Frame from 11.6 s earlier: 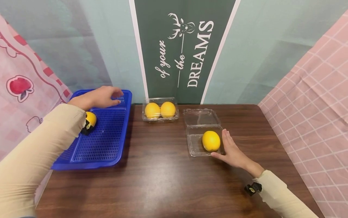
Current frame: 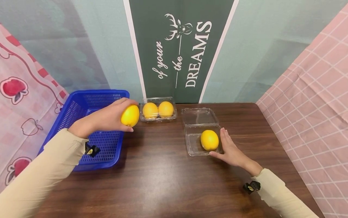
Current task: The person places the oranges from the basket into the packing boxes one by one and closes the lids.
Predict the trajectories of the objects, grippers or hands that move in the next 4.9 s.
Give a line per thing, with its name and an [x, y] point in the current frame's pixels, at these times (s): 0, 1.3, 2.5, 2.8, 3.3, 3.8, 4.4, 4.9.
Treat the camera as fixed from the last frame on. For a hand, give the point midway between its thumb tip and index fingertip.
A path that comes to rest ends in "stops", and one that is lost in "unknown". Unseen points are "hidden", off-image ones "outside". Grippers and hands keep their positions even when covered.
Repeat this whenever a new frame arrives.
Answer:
orange: [129, 116] [152, 123] [172, 131] [178, 134] [184, 137] [191, 141] [195, 143] [195, 146]
left hand: [137, 118] [161, 125] [180, 134] [186, 137] [193, 140] [200, 143] [204, 144] [204, 147]

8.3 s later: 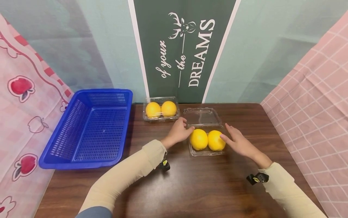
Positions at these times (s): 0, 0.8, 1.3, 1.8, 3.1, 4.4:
left hand: [194, 125] [192, 123] [192, 122] [193, 120] [193, 113] [197, 110]
right hand: [228, 131] [229, 117] [225, 115] [225, 114] [231, 107] [237, 107]

